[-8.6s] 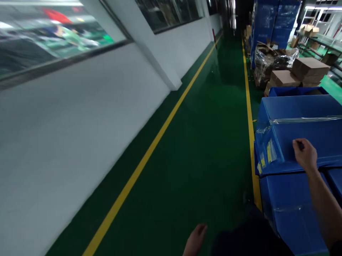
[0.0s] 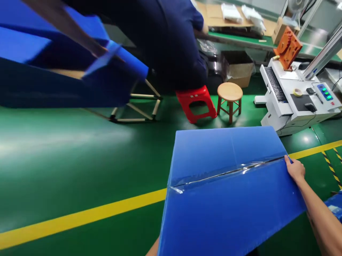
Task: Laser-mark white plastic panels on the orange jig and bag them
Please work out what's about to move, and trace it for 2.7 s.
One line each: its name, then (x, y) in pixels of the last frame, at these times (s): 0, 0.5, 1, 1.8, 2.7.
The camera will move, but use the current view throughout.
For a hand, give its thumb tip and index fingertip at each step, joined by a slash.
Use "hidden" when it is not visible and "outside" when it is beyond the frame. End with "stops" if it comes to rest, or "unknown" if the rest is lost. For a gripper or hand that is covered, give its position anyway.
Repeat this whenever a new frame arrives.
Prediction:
blue taped plastic box: (230, 186) (242, 160) (249, 160) (231, 140) (231, 140)
right hand: (286, 157)/(288, 162) (279, 136)/(283, 139) (274, 133)/(281, 135) (56, 21)/(89, 56) (186, 17)/(196, 46)

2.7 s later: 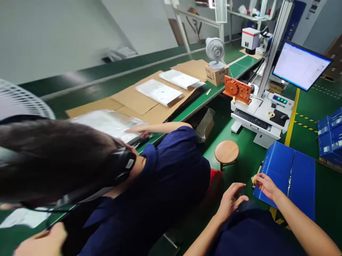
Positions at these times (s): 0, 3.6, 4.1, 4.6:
right hand: (253, 176)/(256, 176) (247, 123)/(249, 128) (250, 140)/(251, 144) (268, 147)/(267, 147)

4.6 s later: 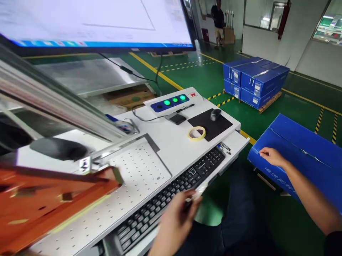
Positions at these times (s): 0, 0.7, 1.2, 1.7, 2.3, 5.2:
small utility knife: hidden (261, 126) (263, 126) (263, 126) (260, 125) outside
right hand: (261, 154)/(259, 154) (272, 123)/(267, 124) (269, 122)/(268, 124) (269, 122)/(268, 125) (270, 122)/(268, 124) outside

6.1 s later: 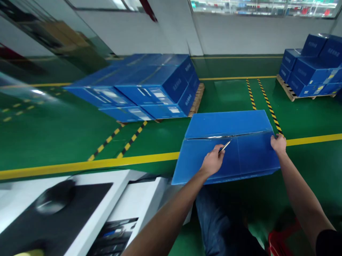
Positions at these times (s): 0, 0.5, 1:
small utility knife: (224, 147) (235, 144) (221, 169)
left hand: (223, 151)/(224, 147) (233, 147)/(234, 146) (222, 170)/(223, 168)
right hand: (272, 136)/(276, 135) (271, 134)/(273, 137) (270, 129)/(272, 130)

